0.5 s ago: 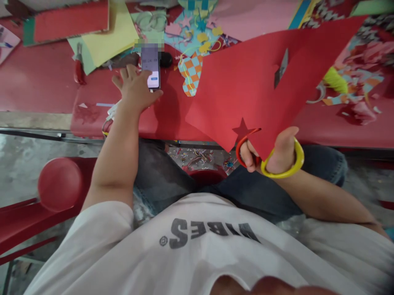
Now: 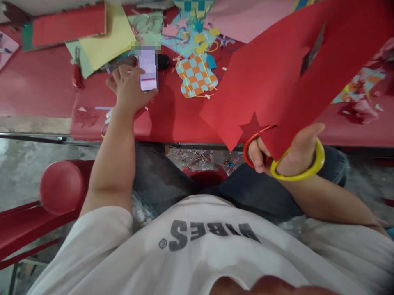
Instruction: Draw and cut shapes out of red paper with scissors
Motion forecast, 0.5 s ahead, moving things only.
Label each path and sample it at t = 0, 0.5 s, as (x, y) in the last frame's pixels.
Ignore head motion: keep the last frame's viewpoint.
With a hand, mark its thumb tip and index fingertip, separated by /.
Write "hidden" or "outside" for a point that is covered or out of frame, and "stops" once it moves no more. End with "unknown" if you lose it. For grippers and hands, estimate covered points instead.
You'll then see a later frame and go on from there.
red paper sheet with star cutout: (286, 78) (317, 43)
scissors with yellow and red handles: (284, 143) (310, 118)
left hand: (157, 92)/(144, 72) (154, 75)/(140, 55)
right hand: (332, 127)/(273, 159) (390, 81)/(303, 138)

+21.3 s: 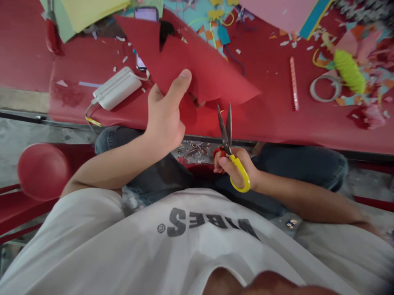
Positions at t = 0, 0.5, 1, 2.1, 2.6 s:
red paper sheet with star cutout: (194, 66) (211, 96) stops
scissors with yellow and red handles: (228, 150) (231, 144) (235, 144) stops
left hand: (186, 67)/(189, 74) (203, 87)/(201, 98) (214, 95)/(206, 107) (215, 101)/(206, 101) (214, 102)/(205, 102)
right hand: (215, 163)/(218, 169) (219, 154)/(219, 169) (225, 153)/(224, 171) stops

